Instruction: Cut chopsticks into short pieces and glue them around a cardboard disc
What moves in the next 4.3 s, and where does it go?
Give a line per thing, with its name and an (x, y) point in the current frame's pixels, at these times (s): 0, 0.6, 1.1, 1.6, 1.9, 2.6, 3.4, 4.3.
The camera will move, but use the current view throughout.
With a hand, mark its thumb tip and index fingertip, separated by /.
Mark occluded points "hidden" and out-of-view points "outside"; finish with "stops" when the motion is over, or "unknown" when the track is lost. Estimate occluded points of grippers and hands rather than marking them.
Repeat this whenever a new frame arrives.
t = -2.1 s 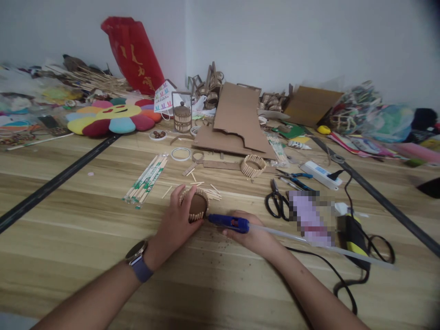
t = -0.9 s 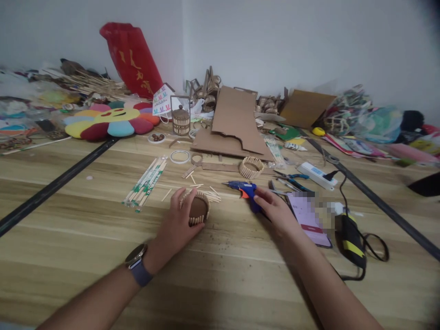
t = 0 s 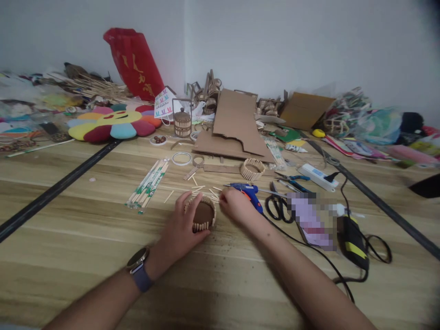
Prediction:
short chopstick piece: hidden hidden hidden (217, 182) (230, 214) (215, 227) hidden hidden
left hand: (203, 226)/(202, 194) (206, 232)/(205, 196) (207, 234)/(207, 197) (207, 234)/(209, 197) (208, 233)/(210, 198) (211, 233)/(210, 199) stops
right hand: (224, 199)/(222, 201) (224, 192)/(221, 195) (208, 189)/(209, 182) (220, 187)/(219, 190) (241, 216)/(230, 222) (215, 228)/(212, 232) (215, 229)/(213, 226) (222, 228)/(217, 223)

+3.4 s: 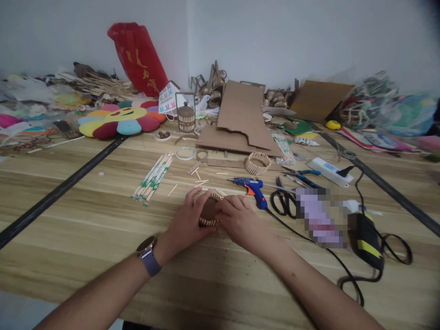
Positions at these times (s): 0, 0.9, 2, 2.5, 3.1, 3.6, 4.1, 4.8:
blue hot glue gun: (253, 190) (253, 190) (253, 190) (253, 190) (253, 190) (253, 188) (260, 177) (248, 208)
cardboard disc basket ringed with short sticks: (210, 211) (210, 212) (208, 209) (209, 210) (210, 210) (211, 209) (205, 205) (201, 202)
left hand: (214, 225)/(212, 191) (215, 228)/(212, 191) (212, 225)/(211, 189) (214, 225)/(212, 190) (215, 222)/(213, 189) (210, 222)/(213, 189) (206, 218)/(206, 185) (203, 212)/(199, 181)
right hand: (217, 222)/(216, 219) (224, 221)/(219, 217) (213, 221)/(203, 213) (215, 221)/(205, 217) (214, 220)/(205, 218) (257, 192)/(261, 195) (262, 190)/(261, 192) (237, 219)/(233, 216)

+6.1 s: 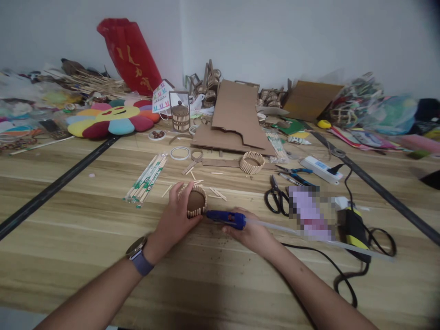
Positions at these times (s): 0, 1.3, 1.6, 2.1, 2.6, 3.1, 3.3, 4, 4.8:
blue hot glue gun: (230, 219) (230, 219) (245, 208) (257, 193) (257, 192) (236, 217) (231, 222) (229, 224) (228, 225)
left hand: (197, 212)/(193, 182) (198, 212)/(195, 182) (197, 213)/(194, 182) (199, 214)/(187, 177) (197, 212)/(181, 175) (197, 211)/(185, 177) (198, 213)/(192, 182) stops
right hand: (222, 226)/(227, 227) (221, 226)/(226, 225) (232, 215)/(228, 209) (246, 199)/(248, 199) (248, 198)/(248, 198) (223, 226)/(220, 220) (222, 229)/(224, 226) stops

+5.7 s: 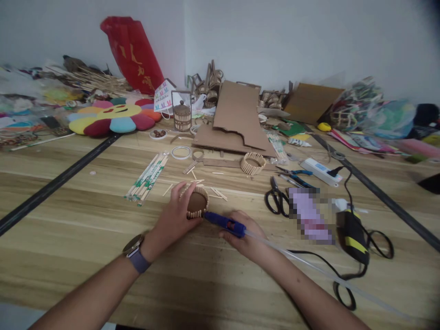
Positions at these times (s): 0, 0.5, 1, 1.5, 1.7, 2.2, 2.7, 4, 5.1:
blue hot glue gun: (229, 225) (256, 189) (248, 187) stops
short chopstick piece: (220, 193) (220, 193) (220, 193) (220, 197) (221, 202) (220, 204) (213, 208) hidden hidden
right hand: (219, 231)/(223, 228) (251, 191)/(250, 195) (232, 199)/(225, 196) (227, 200)/(222, 198) (230, 203)/(225, 203) (228, 207)/(223, 207) (218, 207)/(214, 207) (207, 217)/(206, 215) (204, 217)/(202, 213)

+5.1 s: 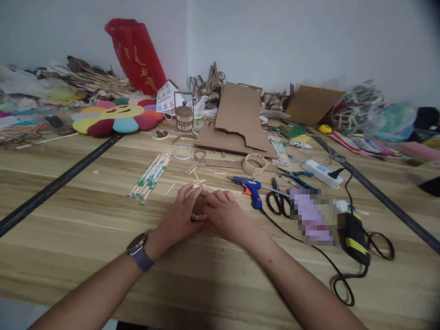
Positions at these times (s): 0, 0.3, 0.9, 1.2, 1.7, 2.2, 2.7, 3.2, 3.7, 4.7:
cardboard disc basket ringed with short sticks: (201, 205) (201, 206) (201, 205) (201, 206) (201, 206) (201, 207) (201, 207) (201, 208) (208, 208) (263, 168)
bunch of loose chopstick pieces: (212, 189) (212, 189) (212, 189) (212, 189) (212, 189) (212, 189) (212, 189) (212, 189) (212, 189) (220, 181)
left hand: (204, 219)/(204, 185) (204, 220)/(204, 186) (202, 219)/(203, 186) (202, 220)/(204, 187) (202, 219)/(204, 187) (202, 219)/(203, 186) (202, 223)/(203, 186) (198, 227)/(201, 184) (203, 225)/(198, 184) (223, 189)/(221, 176)
right hand: (206, 217)/(204, 213) (207, 215)/(206, 212) (206, 215)/(207, 213) (207, 215)/(208, 214) (206, 214)/(207, 212) (206, 218)/(207, 214) (207, 219)/(208, 215) (222, 215)/(211, 200) (217, 218)/(217, 214) (274, 178)/(274, 179)

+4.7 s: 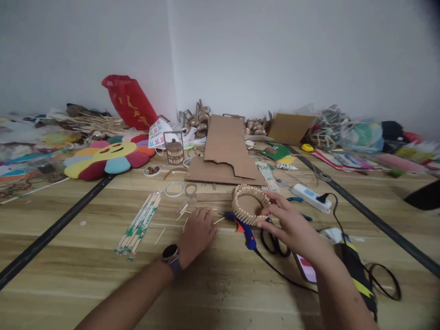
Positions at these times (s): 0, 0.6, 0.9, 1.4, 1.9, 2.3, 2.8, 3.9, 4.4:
cardboard disc basket ringed with short sticks: (250, 205) (248, 206) (232, 217) (206, 232) (205, 235) stops
bunch of loose chopstick pieces: (212, 220) (190, 218) (180, 218) (175, 226) stops
stack of brown cardboard sheets: (225, 154) (225, 154) (225, 154) (225, 154) (225, 154) (226, 152) (225, 149) (226, 140) (225, 140)
left hand: (215, 228)/(213, 213) (188, 212)/(189, 216) (168, 219)/(170, 223) (189, 199)/(188, 198) (206, 192)/(205, 186) (198, 182)/(205, 175) (194, 183)/(201, 179) (201, 191)/(203, 191) (203, 191)/(204, 189)
right hand: (260, 220)/(261, 220) (257, 221)/(257, 221) (244, 230)/(243, 230) (218, 246)/(213, 241) (218, 244)/(214, 232) (236, 187)/(236, 178) (219, 174)/(220, 168) (228, 161)/(231, 155) (227, 161)/(230, 156)

